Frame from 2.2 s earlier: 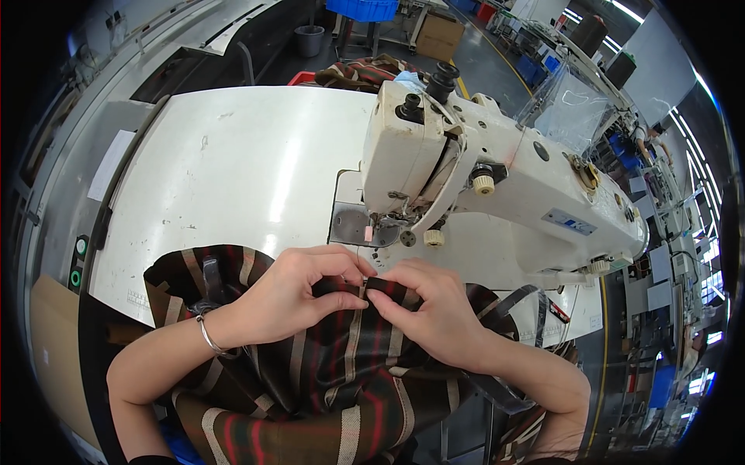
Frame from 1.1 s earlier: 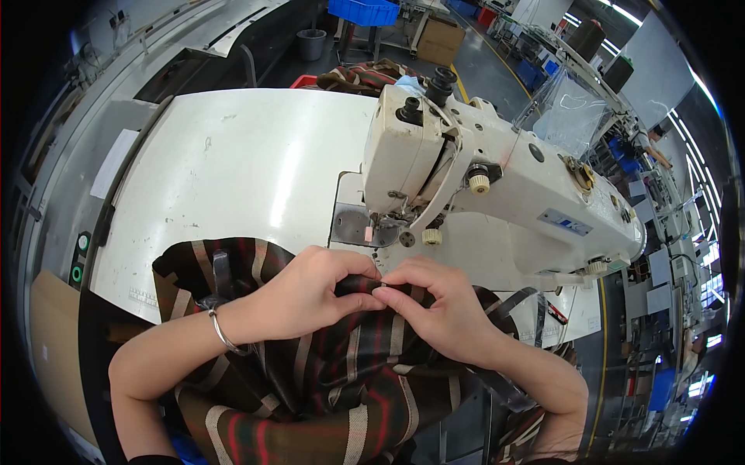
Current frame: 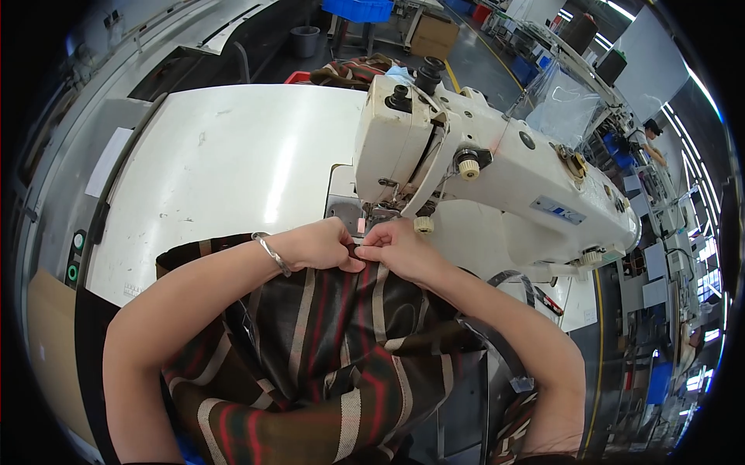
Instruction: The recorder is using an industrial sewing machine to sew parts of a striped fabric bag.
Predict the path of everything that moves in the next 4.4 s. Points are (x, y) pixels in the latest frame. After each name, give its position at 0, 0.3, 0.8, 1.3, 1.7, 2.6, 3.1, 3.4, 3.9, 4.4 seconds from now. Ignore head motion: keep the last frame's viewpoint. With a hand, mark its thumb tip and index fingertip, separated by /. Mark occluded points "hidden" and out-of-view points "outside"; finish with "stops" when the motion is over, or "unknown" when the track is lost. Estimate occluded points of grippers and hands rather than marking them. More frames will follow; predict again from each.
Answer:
brown striped fabric bag with straps: (332, 349) (331, 351) (332, 369) (332, 367) (337, 360) (337, 355) (336, 352) (336, 349) (338, 349) (343, 348)
left hand: (364, 268)/(350, 268) (355, 277)/(350, 265) (327, 345)/(339, 326) (314, 335)/(335, 314) (345, 316)/(344, 303) (350, 282)/(334, 288) (353, 307)/(353, 285) (353, 295)/(350, 278) (361, 289)/(353, 280) (378, 277)/(365, 258)
right hand: (356, 249)/(364, 248) (362, 268)/(370, 262) (390, 358)/(382, 348) (388, 319)/(386, 302) (387, 304)/(388, 301) (394, 299)/(399, 301) (380, 285)/(381, 278) (379, 273)/(378, 263) (375, 269)/(382, 263) (382, 271)/(381, 257)

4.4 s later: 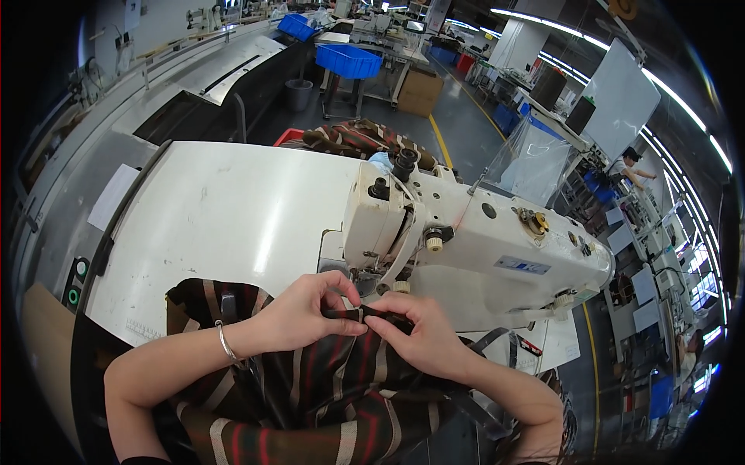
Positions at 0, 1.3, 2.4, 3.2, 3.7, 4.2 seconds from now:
brown striped fabric bag with straps: (334, 387) (327, 384) (329, 377) (332, 380) (340, 372) (339, 369)
left hand: (364, 328)/(353, 312) (317, 301)/(300, 296) (330, 348)/(348, 317) (343, 342)/(352, 310) (348, 329)/(357, 297) (345, 331)/(350, 300)
right hand: (367, 323)/(367, 311) (345, 305)/(352, 303) (348, 310)/(356, 312) (395, 325)/(383, 314) (379, 316)/(385, 313) (377, 310)/(381, 313)

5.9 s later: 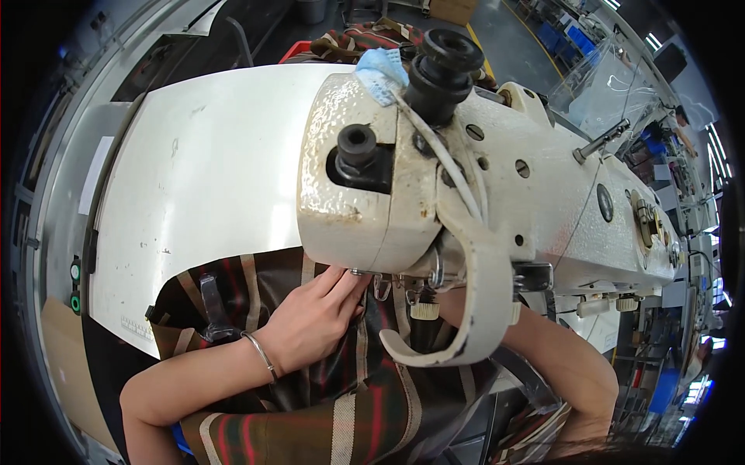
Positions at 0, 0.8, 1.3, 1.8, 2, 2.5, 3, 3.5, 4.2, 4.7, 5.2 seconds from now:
brown striped fabric bag with straps: (347, 360) (348, 360) (342, 363) (345, 360) (343, 363) (344, 360) (340, 423) (321, 393) (314, 354) (332, 390) (382, 391)
left hand: (351, 314)/(360, 276) (354, 312)/(356, 285) (343, 315)/(353, 276) (347, 311)/(359, 274) (349, 314)/(358, 280) (352, 304)/(356, 278) (339, 407)/(354, 378) unknown
right hand: (415, 284)/(412, 273) (467, 279)/(455, 256) (449, 287)/(439, 259) (453, 285)/(442, 270) (455, 286)/(444, 271) (454, 276)/(444, 263) outside (380, 377)/(362, 355) (376, 335)/(353, 314) (405, 432)/(413, 426) (594, 399)/(600, 390)

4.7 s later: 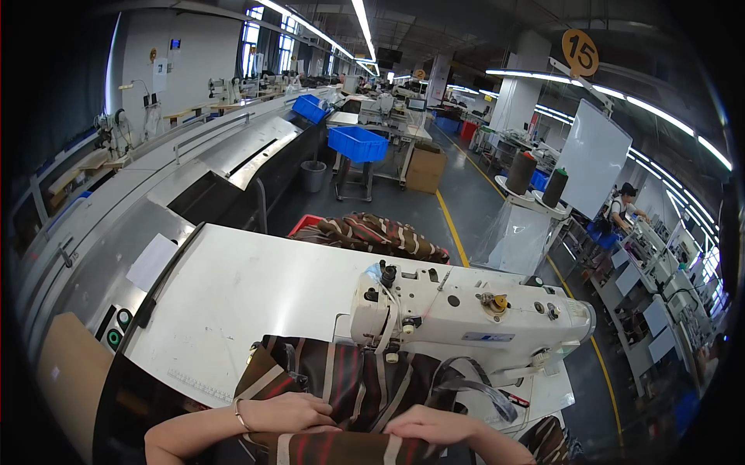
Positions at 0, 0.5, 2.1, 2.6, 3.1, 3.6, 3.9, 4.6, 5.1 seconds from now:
brown striped fabric bag with straps: (349, 405) (378, 402) (398, 382) (398, 382) (398, 382) (366, 407) stops
left hand: (328, 436)/(338, 426) (325, 435)/(335, 413) outside (303, 347)/(379, 400) (161, 430)/(206, 429) (334, 429)/(357, 413) (333, 446)/(355, 430) (332, 441)/(343, 428) (318, 445)/(340, 432)
right hand: (393, 430)/(398, 439) (527, 409)/(528, 401) (540, 396)/(542, 388) (579, 384)/(572, 378) outside (380, 424)/(372, 415) (394, 442)/(381, 434) (376, 441)/(367, 430) (393, 451)/(394, 439)

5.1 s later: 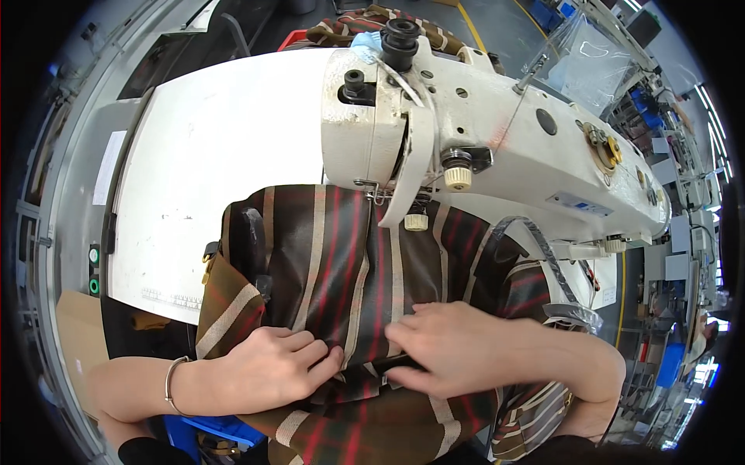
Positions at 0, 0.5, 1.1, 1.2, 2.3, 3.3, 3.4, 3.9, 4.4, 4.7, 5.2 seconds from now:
brown striped fabric bag with straps: (361, 323) (361, 323) (363, 310) (362, 307) (351, 306) (357, 311) (360, 310) (358, 307) (363, 301) stops
left hand: (308, 371)/(333, 349) (279, 338)/(293, 323) (306, 367)/(332, 347) (310, 344)/(322, 337) (356, 282)/(356, 283) (355, 250)/(355, 251) (356, 249)/(355, 250) (355, 255)/(357, 253) (337, 293)/(357, 263) (334, 294)/(361, 257) (330, 288)/(359, 251)
right hand: (409, 370)/(411, 350) (415, 336)/(394, 320) (388, 358)/(369, 329) (384, 360)/(369, 328) (381, 379)/(375, 355) (372, 319)/(368, 295) (372, 320)/(369, 296) (378, 323)/(361, 292) (382, 329)/(366, 297) (387, 333)/(363, 295) (386, 333)/(369, 289)

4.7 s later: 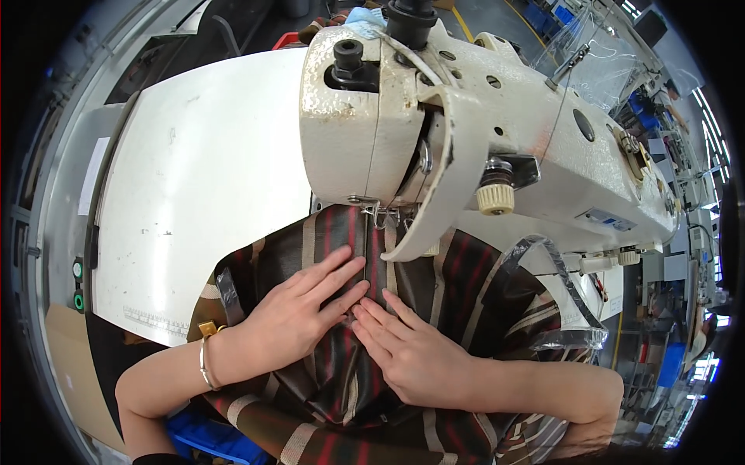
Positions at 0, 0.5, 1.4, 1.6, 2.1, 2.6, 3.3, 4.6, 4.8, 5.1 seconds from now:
brown striped fabric bag with straps: (361, 335) (362, 334) (361, 334) (363, 332) (363, 327) (365, 321) (362, 345) (361, 354) (363, 347) (363, 339)
left hand: (331, 322)/(361, 281) (326, 315)/(359, 274) (348, 307)/(364, 258) (348, 301)/(365, 251) (346, 278)/(357, 243) (344, 291)/(359, 250) (328, 399)/(347, 383) (331, 402)/(348, 351) (343, 391)/(373, 334) (322, 381)/(347, 362)
right hand: (390, 364)/(363, 323) (389, 363)/(370, 316) (400, 356)/(373, 306) (402, 347)/(375, 296) (403, 322)/(387, 294) (406, 311)/(385, 277) (401, 380)/(385, 356) (418, 349)/(423, 334) (419, 357)/(421, 345) (420, 388)/(419, 380)

